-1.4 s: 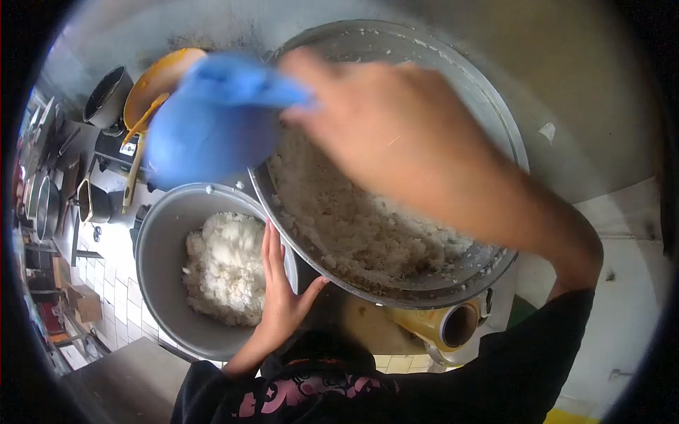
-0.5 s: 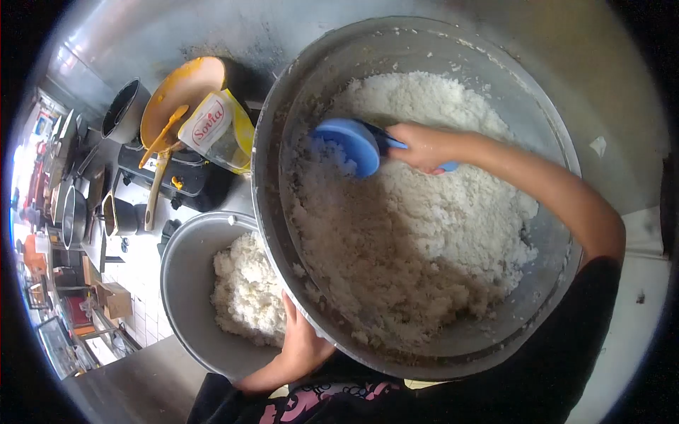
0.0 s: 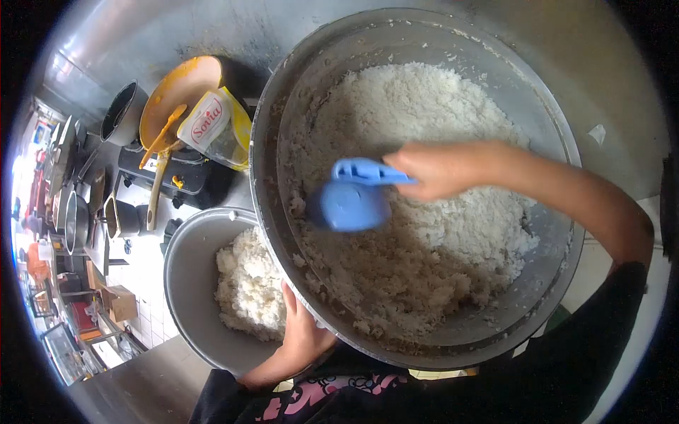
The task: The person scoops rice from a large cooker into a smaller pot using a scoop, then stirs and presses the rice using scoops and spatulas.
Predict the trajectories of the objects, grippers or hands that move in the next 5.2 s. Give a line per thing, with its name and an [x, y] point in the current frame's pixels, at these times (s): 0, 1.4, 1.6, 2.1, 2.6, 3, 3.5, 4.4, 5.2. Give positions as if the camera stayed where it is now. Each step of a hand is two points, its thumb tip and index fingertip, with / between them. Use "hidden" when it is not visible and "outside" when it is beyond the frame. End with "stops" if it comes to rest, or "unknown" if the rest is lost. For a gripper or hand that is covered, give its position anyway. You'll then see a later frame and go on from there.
blue plastic scoop: [352, 198] [449, 200] [445, 213] [427, 217] [423, 232] [460, 246] [199, 325] [253, 328] [235, 261]
small grey inner pot: [246, 291] [246, 291] [246, 291] [246, 291] [246, 291] [246, 291] [246, 291] [260, 287] [256, 289]
left hand: [346, 324]/[316, 278] [341, 326]/[313, 273] [339, 325]/[312, 273] [334, 327]/[303, 272] [325, 321]/[303, 274] [316, 323]/[296, 287] [333, 390]/[333, 378] [171, 306]/[156, 293] [172, 305]/[156, 289]
right hand: [401, 192]/[412, 189] [472, 210]/[487, 212] [463, 229]/[477, 234] [442, 240]/[460, 243] [442, 250]/[466, 255] [469, 272]/[477, 292] [245, 338]/[217, 323] [261, 332]/[258, 314] [242, 271]/[264, 280]

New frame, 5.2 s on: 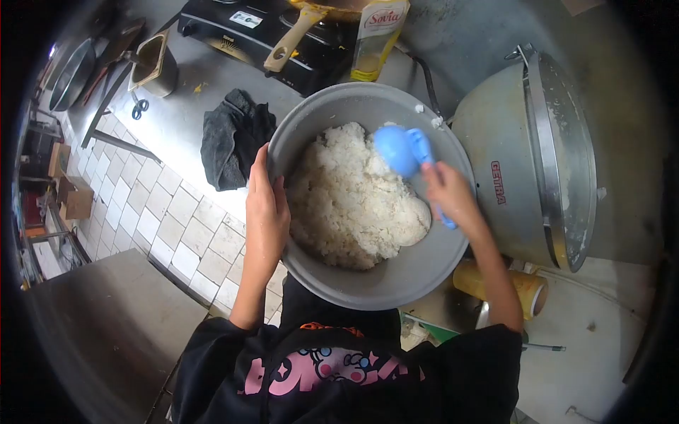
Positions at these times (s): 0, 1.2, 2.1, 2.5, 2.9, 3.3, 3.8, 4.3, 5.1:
blue plastic scoop: [403, 152] [385, 197] [404, 195] [407, 204] [617, 203] [576, 185] [574, 184] [564, 189] [528, 191]
left hand: [276, 179]/[267, 144] [274, 177]/[266, 146] [280, 178]/[273, 147] [281, 155]/[278, 125] [476, 193]/[497, 154] [519, 231]/[523, 172] [525, 228]/[529, 173] [521, 226]/[518, 168] [508, 229]/[508, 174]
right hand: [426, 164]/[428, 183] [395, 205]/[407, 222] [417, 197]/[432, 212] [422, 219]/[434, 209] [616, 240]/[624, 227] [587, 191]/[586, 189] [579, 168]/[580, 167] [573, 206]/[574, 207] [543, 213]/[538, 215]

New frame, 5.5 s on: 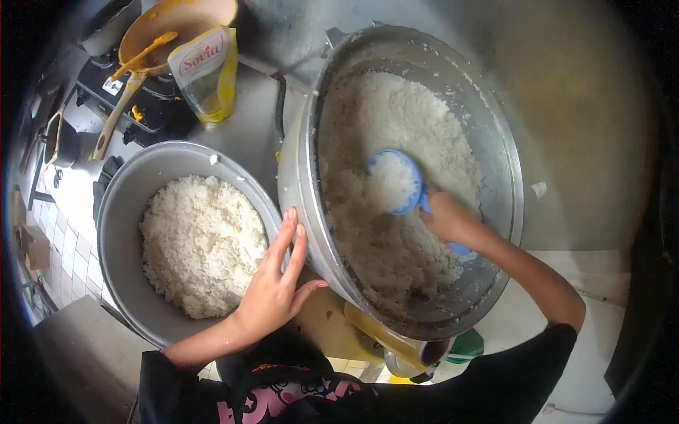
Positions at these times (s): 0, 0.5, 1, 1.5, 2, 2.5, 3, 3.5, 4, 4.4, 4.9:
blue plastic scoop: [398, 183] [396, 224] [212, 192] [410, 155] [393, 165] [380, 182] [380, 205] [378, 239] [395, 236] [184, 329] [483, 230]
left hand: [321, 285]/[302, 228] [322, 286]/[301, 226] [328, 299]/[304, 251] [324, 285]/[301, 229] [324, 287]/[302, 231] [325, 285]/[303, 231] [325, 286]/[302, 234] [318, 289]/[299, 238] [311, 290]/[300, 248] [312, 289]/[301, 248] [316, 291]/[294, 239]
right hand: [420, 217]/[422, 217] [409, 268]/[400, 261] [348, 232]/[331, 172] [435, 164]/[442, 153] [418, 182]/[423, 181] [404, 207]/[413, 202] [411, 237]/[427, 230] [408, 265]/[436, 259] [448, 261]/[464, 280] [378, 314]/[391, 256] [506, 241]/[509, 232]

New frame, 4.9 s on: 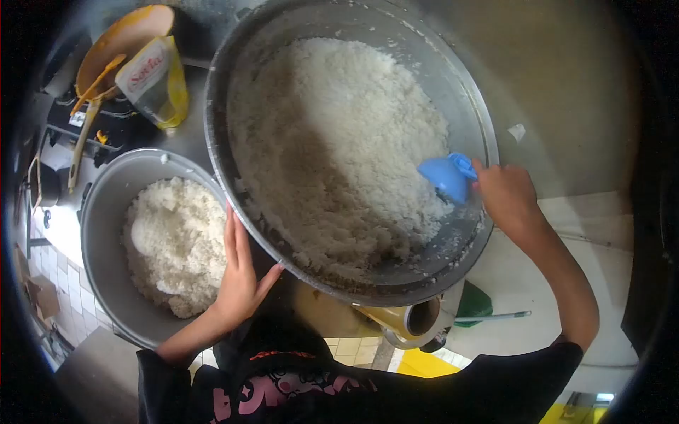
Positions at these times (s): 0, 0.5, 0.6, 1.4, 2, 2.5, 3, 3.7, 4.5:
blue plastic scoop: [449, 176] [447, 192] [447, 192] [426, 205] [413, 222] [398, 221] [390, 222] [371, 171] [124, 348]
left hand: [274, 268]/[235, 215] [269, 271]/[246, 227] [265, 274]/[251, 234] [268, 283]/[269, 263] [268, 281]/[271, 266] [268, 282]/[269, 261] [264, 266]/[252, 226] [281, 264]/[236, 217] [258, 378]/[248, 346]
right hand: [478, 184]/[480, 173] [470, 204]/[477, 192] [468, 203]/[474, 189] [449, 213]/[450, 198] [441, 228]/[441, 212] [424, 226]/[428, 225] [414, 231]/[424, 229] [396, 194]/[399, 192] [160, 360]/[103, 329]

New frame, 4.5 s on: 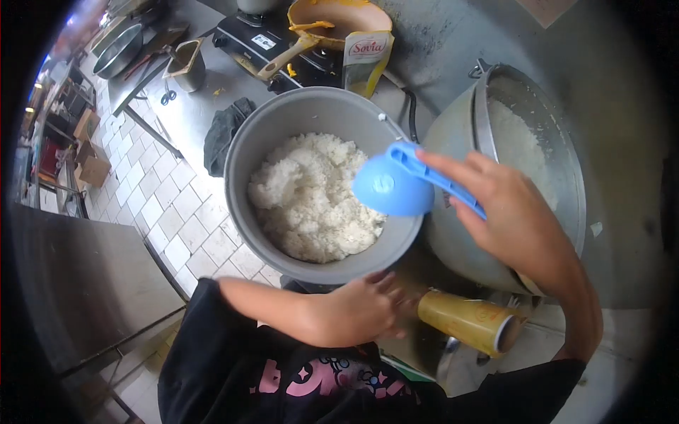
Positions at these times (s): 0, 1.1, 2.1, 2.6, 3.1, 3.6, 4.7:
blue plastic scoop: [398, 183] [331, 134] [329, 200] [330, 143] [374, 138] [343, 170] [536, 220]
left hand: [396, 322]/[410, 285] [231, 168]/[227, 136] [230, 164]/[228, 137] [230, 167]/[229, 137] [230, 168]/[231, 139] [232, 170]/[235, 140] [451, 212]/[463, 133]
right hand: [470, 199]/[440, 144] [367, 149]/[356, 116] [356, 200]/[335, 184] [349, 156]/[342, 135] [398, 172]/[403, 140] [365, 173]/[362, 165] [550, 231]/[552, 226]

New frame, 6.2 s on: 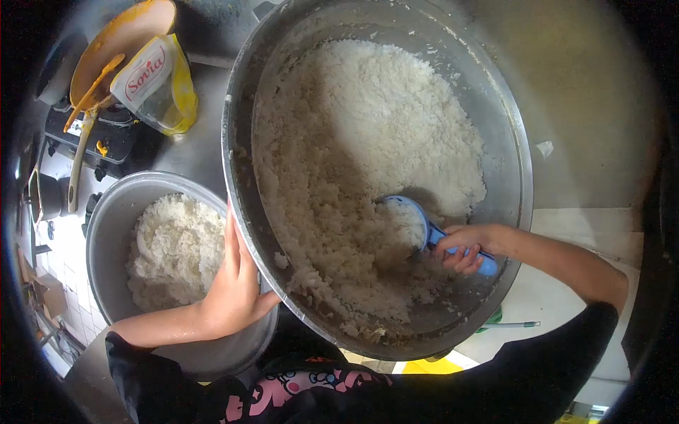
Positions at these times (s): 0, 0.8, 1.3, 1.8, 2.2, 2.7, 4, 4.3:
blue plastic scoop: [411, 225] [381, 231] outside [163, 364] [194, 327] [159, 318] [164, 322] [180, 324]
left hand: [282, 290]/[246, 215] [250, 282]/[232, 223] [127, 318]/[121, 307] [109, 322]/[92, 311] [108, 324]/[93, 308] [116, 330]/[97, 308] [114, 329]/[102, 308] [112, 326]/[104, 308]
right hand: [433, 254]/[448, 251] [400, 268]/[439, 270] outside [220, 395]/[180, 375] [196, 315]/[199, 307] [168, 318]/[169, 304] [174, 324]/[175, 310] [189, 316]/[193, 305]

